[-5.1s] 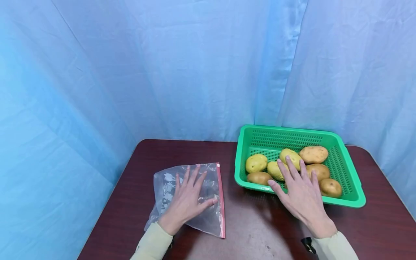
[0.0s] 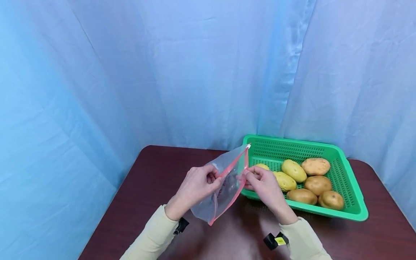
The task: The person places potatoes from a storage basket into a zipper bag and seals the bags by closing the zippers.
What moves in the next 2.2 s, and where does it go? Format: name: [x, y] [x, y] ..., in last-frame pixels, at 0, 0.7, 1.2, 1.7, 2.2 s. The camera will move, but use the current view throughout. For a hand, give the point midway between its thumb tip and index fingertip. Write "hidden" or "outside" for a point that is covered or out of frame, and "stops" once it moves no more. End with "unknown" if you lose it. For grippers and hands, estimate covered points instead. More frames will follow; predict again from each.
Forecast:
clear zipper bag with red seal: [222, 186] [222, 186] [218, 185] [221, 193] [226, 194]
left hand: [221, 179] [223, 177] [208, 173] [221, 184] [230, 185]
right hand: [245, 172] [248, 182] [249, 187] [249, 192] [257, 186]

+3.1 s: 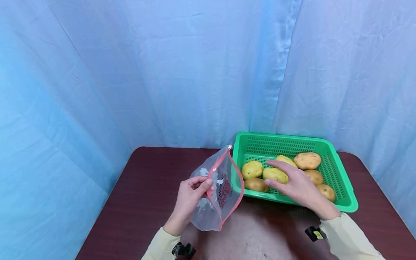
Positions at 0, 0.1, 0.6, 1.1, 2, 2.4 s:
brown potato: [257, 186] [257, 186] [257, 186] [254, 184] [258, 175] [257, 169]
right hand: [268, 170] [265, 170] [256, 173] [251, 179] [258, 168] [261, 162]

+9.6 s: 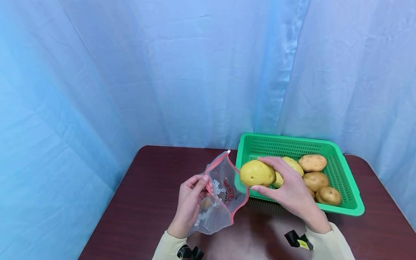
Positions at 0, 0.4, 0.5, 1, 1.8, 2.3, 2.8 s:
clear zipper bag with red seal: [219, 195] [218, 195] [217, 195] [217, 196] [213, 191] [215, 181] [220, 184]
brown potato: [208, 204] [208, 203] [208, 203] [208, 203] [214, 191] [218, 183] [221, 185]
round yellow potato: [257, 174] [242, 184] [237, 187] [229, 199] [210, 193] [210, 208] [211, 209]
left hand: [212, 178] [212, 177] [212, 177] [213, 176] [201, 171] [197, 163] [213, 170]
right hand: [257, 173] [243, 183] [238, 187] [233, 191] [243, 181] [240, 162] [264, 167]

